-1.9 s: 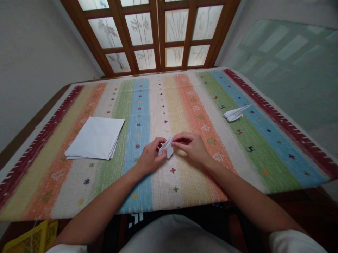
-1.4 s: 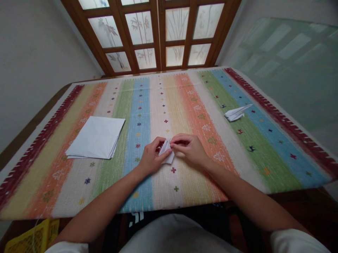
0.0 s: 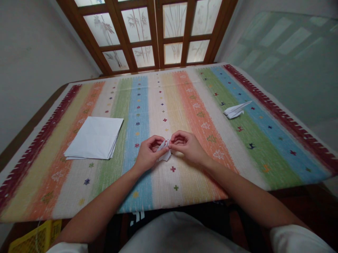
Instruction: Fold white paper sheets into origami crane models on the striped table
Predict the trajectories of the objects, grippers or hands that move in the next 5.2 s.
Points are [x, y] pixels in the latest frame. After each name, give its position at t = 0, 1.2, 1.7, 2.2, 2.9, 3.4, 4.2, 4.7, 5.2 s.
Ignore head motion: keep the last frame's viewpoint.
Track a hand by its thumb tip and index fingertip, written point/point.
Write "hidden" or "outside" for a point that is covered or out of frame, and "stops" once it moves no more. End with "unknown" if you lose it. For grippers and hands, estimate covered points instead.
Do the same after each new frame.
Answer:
white origami paper crane: [165, 150] [171, 149] [166, 140] [168, 145] [168, 144] [167, 146] [169, 149] stops
left hand: [170, 149]/[166, 144] [172, 151]/[169, 145] [170, 146]/[166, 144] [167, 144]/[165, 142] [169, 148]/[165, 141] [165, 141]/[162, 140] [162, 140]/[161, 139] [162, 142]/[158, 138] [166, 144]/[162, 141]
right hand: [166, 147]/[172, 142] [171, 143]/[179, 136] [166, 143]/[167, 138] [167, 144]/[169, 143] [168, 145]/[167, 138] [169, 146]/[168, 136] [172, 149]/[171, 139] [172, 149]/[168, 145] [170, 147]/[167, 143]

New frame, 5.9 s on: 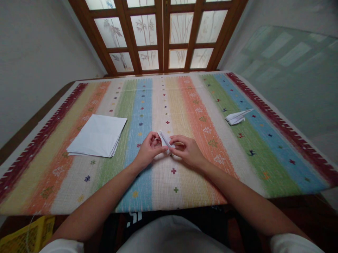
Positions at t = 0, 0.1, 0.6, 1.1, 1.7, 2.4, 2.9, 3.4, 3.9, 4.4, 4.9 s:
white origami paper crane: [166, 142] [166, 141] [167, 141] [168, 142] [168, 144] [168, 145] [170, 147] [171, 151] [172, 152] [170, 148] [171, 147]
left hand: [169, 149]/[158, 140] [169, 150]/[159, 144] [169, 147]/[163, 146] [168, 146]/[163, 146] [168, 146]/[165, 140] [172, 149]/[166, 147] [172, 152]/[167, 148] [173, 155]/[168, 149] [173, 156]/[169, 150] [172, 152]/[169, 149] [172, 151]/[171, 150]
right hand: [169, 149]/[169, 146] [171, 145]/[169, 144] [171, 144]/[167, 143] [171, 145]/[170, 141] [169, 145]/[172, 142] [172, 141]/[173, 138] [174, 141]/[174, 136] [175, 145]/[176, 139] [174, 144]/[179, 145] [174, 144]/[174, 142] [174, 143]/[174, 142]

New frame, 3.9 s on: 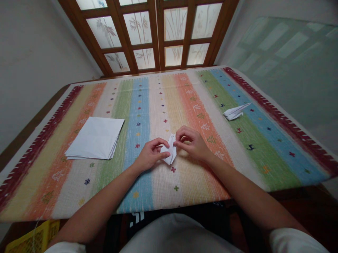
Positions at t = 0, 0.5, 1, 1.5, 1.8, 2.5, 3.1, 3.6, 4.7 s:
white origami paper crane: [170, 150] [169, 147] [169, 146] [169, 146] [170, 146] [170, 146] [161, 144] [168, 143] [167, 146]
left hand: [172, 155]/[167, 149] [171, 151]/[168, 148] [170, 150]/[169, 149] [170, 150]/[169, 149] [171, 150]/[170, 149] [171, 150]/[170, 149] [168, 145]/[160, 141] [167, 144]/[166, 137] [161, 143]/[161, 136]
right hand: [172, 143]/[177, 143] [172, 142]/[172, 140] [172, 142]/[172, 141] [172, 142]/[171, 140] [172, 142]/[173, 140] [171, 140]/[182, 139] [164, 146]/[171, 145] [167, 143]/[169, 140] [171, 142]/[172, 139]

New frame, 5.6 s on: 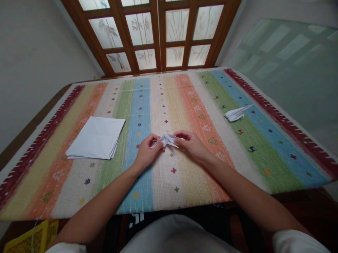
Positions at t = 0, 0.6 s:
left hand: [164, 142]/[159, 143] [161, 138]/[157, 135]
right hand: [173, 140]/[173, 137] [175, 136]/[177, 128]

